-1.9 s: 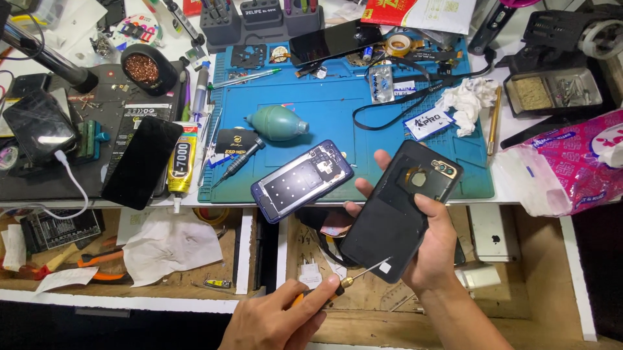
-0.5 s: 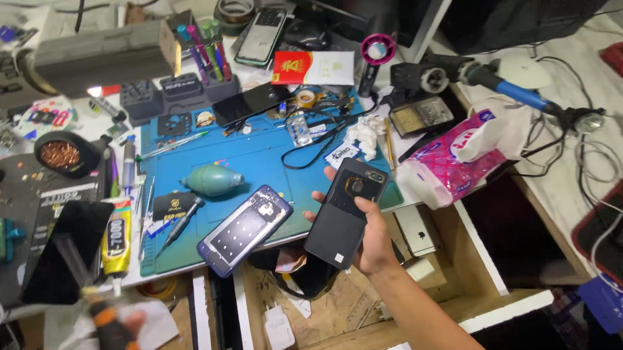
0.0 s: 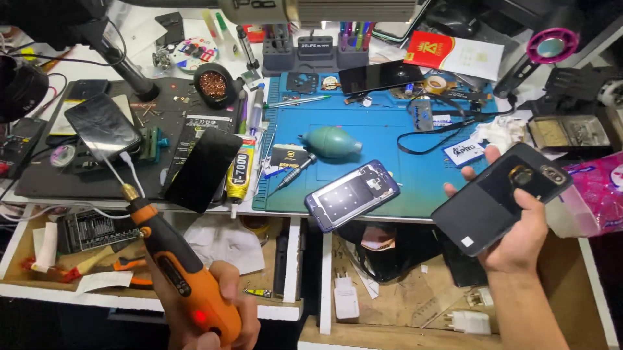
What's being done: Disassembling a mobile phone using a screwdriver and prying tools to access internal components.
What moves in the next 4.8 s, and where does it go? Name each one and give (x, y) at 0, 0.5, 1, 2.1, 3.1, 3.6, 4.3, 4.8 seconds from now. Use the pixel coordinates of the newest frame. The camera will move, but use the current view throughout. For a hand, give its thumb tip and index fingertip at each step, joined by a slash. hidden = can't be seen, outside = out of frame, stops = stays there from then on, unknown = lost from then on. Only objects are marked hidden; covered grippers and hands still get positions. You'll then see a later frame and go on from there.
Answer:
orange and black rotary tool: (183, 272) (170, 290) (218, 264) (224, 267) stops
blue phone back cover with black inside: (500, 199) (478, 178) (466, 200) (362, 178) (384, 195) (384, 195) (382, 187) (388, 187)
left hand: (219, 323)/(156, 242) (180, 308)/(162, 246) (215, 276)/(225, 259) (358, 224)/(359, 167) (373, 229)/(369, 189) (373, 231)/(371, 189) (374, 211)/(369, 183) (376, 218)/(373, 184)
right hand: (520, 189)/(497, 148) (497, 167)/(475, 131) (517, 181)/(467, 150) (409, 209)/(407, 217) (386, 265)/(380, 277) (385, 266)/(383, 277) (387, 265)/(388, 278) (389, 266)/(391, 279)

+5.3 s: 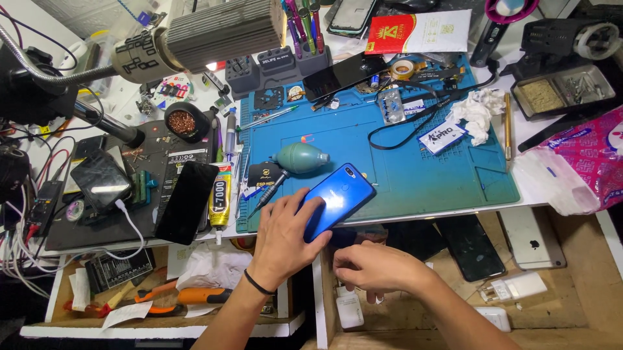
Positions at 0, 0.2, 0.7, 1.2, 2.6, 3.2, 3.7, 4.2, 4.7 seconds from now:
blue phone back cover with black inside: (334, 201) (333, 201) (336, 201) (336, 200) (340, 218) (316, 234) (305, 233) (300, 231) (318, 239)
opened blue phone body: hidden hidden hidden hidden (341, 220) (316, 236) (302, 236) (298, 234) (316, 239)
left hand: (328, 235)/(320, 204) (328, 236)/(320, 203) (327, 237)/(317, 199) (333, 236)/(322, 194) (346, 260)/(322, 218) (325, 274)/(304, 229) (303, 275)/(300, 227) (298, 277)/(300, 226) (321, 289)/(309, 230)
right hand: (341, 272)/(350, 283) (343, 271)/(351, 284) (336, 248)/(339, 258) (331, 242)/(321, 245) (351, 217)/(334, 202) (328, 251)/(314, 226) (327, 255)/(313, 200) (375, 198)/(340, 208) (359, 216)/(322, 201)

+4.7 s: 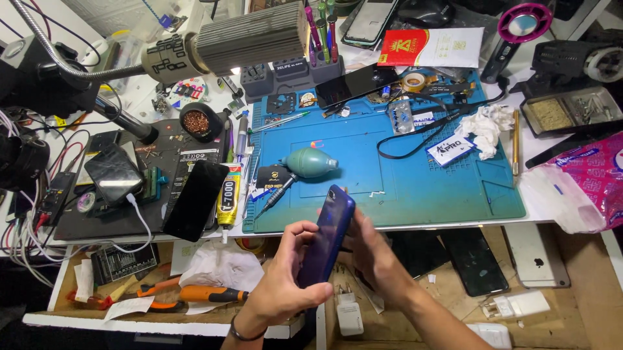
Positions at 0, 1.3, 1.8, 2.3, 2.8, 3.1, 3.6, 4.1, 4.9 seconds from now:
blue phone back cover with black inside: (327, 239) (348, 233) (343, 239) (370, 257) (381, 260) (374, 255) (385, 255) stops
opened blue phone body: (324, 239) (347, 234) (333, 231) (344, 236) (344, 237) (347, 237) (348, 237) (357, 233) (360, 233)
left hand: (328, 288)/(317, 231) (359, 278)/(314, 217) (328, 263)/(304, 229) (371, 301)/(341, 265) (387, 321)/(376, 284) (375, 312)/(354, 290) (386, 326)/(366, 305) (329, 251)/(324, 239) (369, 229)/(364, 227)
right hand: (369, 218)/(331, 202) (384, 207)/(343, 196) (383, 208)/(328, 212) (381, 209)/(324, 220) (382, 207)/(322, 221) (385, 207)/(321, 223) (390, 214)/(332, 212) (398, 231)/(354, 229) (390, 233)/(349, 233)

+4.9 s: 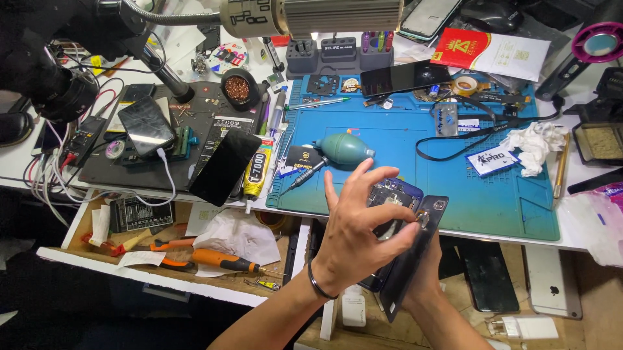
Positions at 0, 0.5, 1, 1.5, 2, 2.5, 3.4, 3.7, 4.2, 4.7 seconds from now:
blue phone back cover with black inside: (413, 258) (407, 259) (383, 244) (382, 245) (380, 240) (377, 236) (385, 234) (391, 236) (388, 235) (385, 239)
opened blue phone body: (386, 231) (381, 236) (368, 229) (366, 230) (364, 228) (359, 225) (371, 225) stops
left hand: (414, 228)/(411, 225) (376, 214)/(369, 220) (378, 216)/(369, 223) (372, 216)/(366, 201) (368, 211)/(368, 204) (364, 203)/(361, 198) (368, 205)/(364, 198) (367, 202)/(365, 195) (364, 204)/(352, 188) (361, 208)/(359, 205)
right hand: (419, 236)/(374, 229) (423, 216)/(371, 210) (403, 222)/(368, 209) (391, 233)/(365, 212) (395, 224)/(394, 206) (383, 231)/(396, 192) (368, 251)/(407, 183) (379, 248)/(408, 180) (378, 249)/(412, 180) (373, 252)/(414, 183)

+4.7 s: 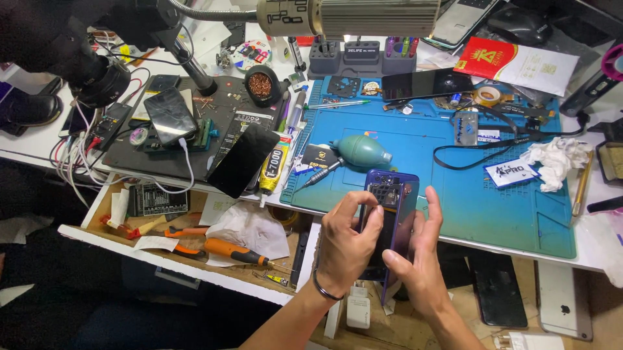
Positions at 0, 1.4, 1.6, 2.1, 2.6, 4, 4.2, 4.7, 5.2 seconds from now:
left hand: (377, 208)/(376, 205) (367, 200)/(367, 188) (366, 201)/(366, 186) (369, 204)/(366, 186) (367, 202)/(365, 187) stops
right hand: (388, 251)/(431, 187) (377, 256)/(432, 194) stops

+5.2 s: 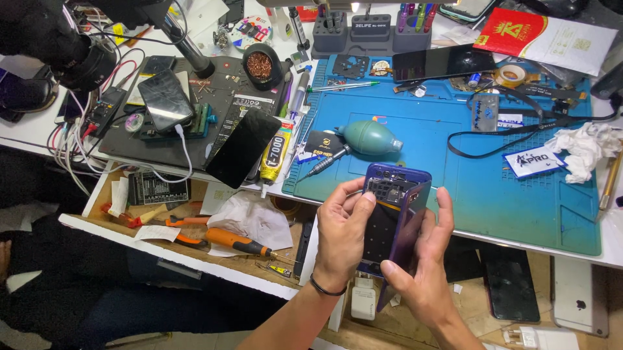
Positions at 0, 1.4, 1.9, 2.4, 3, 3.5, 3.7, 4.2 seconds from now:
blue phone back cover with black inside: (404, 242) (410, 236) (419, 214) (422, 210) (421, 209) (419, 213) (417, 214) (425, 214)
opened blue phone body: (388, 221) (394, 214) (400, 198) stops
left hand: (371, 195)/(373, 182) (376, 193)/(375, 173) (385, 180)/(387, 163) (386, 176)/(389, 166) (386, 177)/(389, 169) (386, 180)/(389, 173) (384, 180)/(387, 173) (387, 173)/(396, 164)
right hand: (385, 260)/(443, 189) (393, 252)/(445, 185) (398, 235)/(452, 180) (397, 227)/(456, 185) (399, 228)/(449, 181) (399, 233)/(449, 181) (400, 232)/(447, 179) (417, 225)/(448, 174)

